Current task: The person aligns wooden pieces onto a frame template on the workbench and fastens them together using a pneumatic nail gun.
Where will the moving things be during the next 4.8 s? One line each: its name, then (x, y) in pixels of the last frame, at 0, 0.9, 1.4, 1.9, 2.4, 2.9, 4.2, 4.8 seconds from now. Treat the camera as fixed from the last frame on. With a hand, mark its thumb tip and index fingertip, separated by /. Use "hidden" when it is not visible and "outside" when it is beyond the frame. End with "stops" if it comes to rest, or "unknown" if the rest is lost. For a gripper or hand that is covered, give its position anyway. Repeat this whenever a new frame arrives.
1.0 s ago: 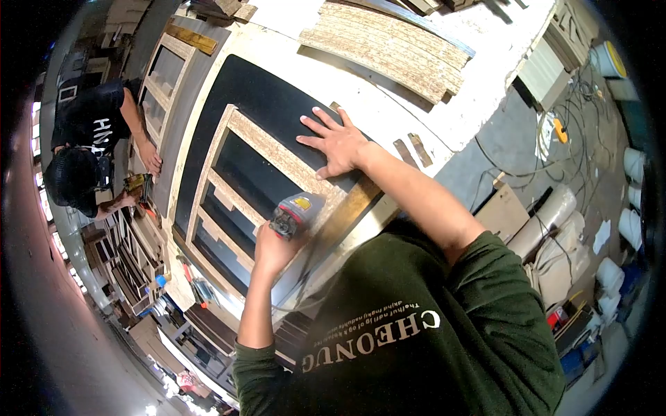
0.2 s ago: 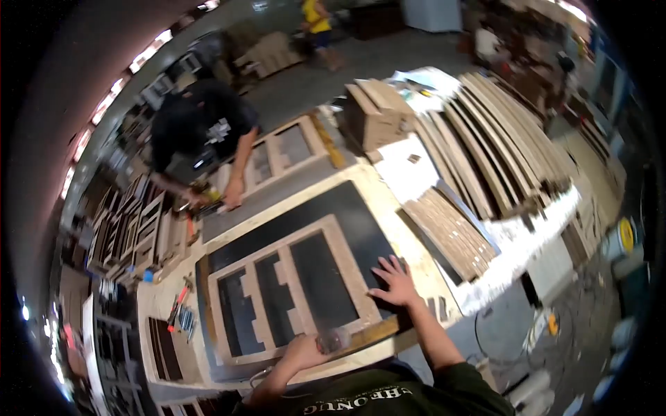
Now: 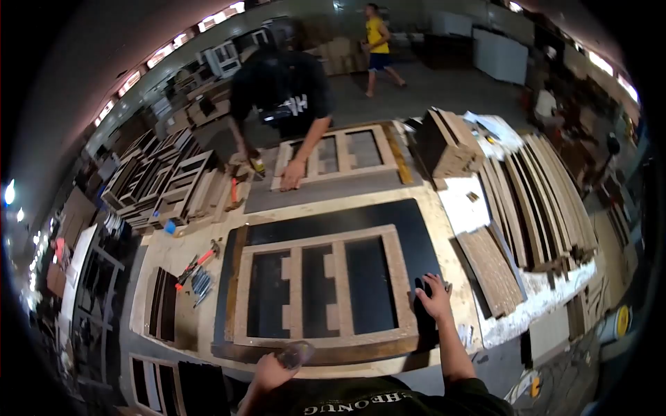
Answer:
grey and red pneumatic nail gun: (295, 356) (197, 358) (192, 343) (188, 323) (219, 246) (229, 246) (235, 245) (239, 243)
left hand: (300, 369)/(288, 359) (199, 365)/(199, 365) (193, 347)/(193, 346) (191, 331)/(188, 327) (220, 255)/(222, 245) (228, 254)/(232, 245) (233, 254)/(234, 249) (238, 253)/(232, 252)
right hand: (416, 292)/(424, 279) (298, 282)/(302, 266) (293, 245)/(299, 227) (285, 244)/(292, 241) (289, 242)/(295, 241) stops

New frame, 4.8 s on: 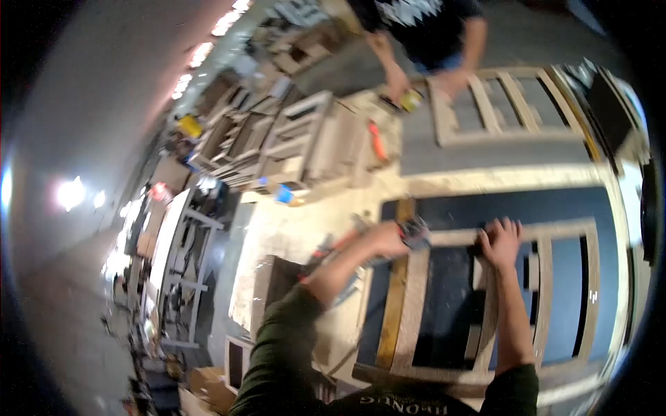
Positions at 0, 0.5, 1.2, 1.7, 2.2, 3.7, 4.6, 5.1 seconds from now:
grey and red pneumatic nail gun: (413, 233) (329, 383) outside outside (504, 396) (490, 384) (497, 394) (496, 391)
left hand: (415, 251)/(400, 245) (334, 394)/(332, 380) outside outside (513, 407)/(494, 404) (487, 396)/(480, 387) (491, 402)/(488, 394) (492, 401)/(486, 393)
right hand: (483, 231)/(493, 225) (485, 229)/(491, 229) (605, 231)/(602, 218) (604, 258)/(608, 236) (589, 251)/(595, 224) (589, 227)/(591, 217) stops

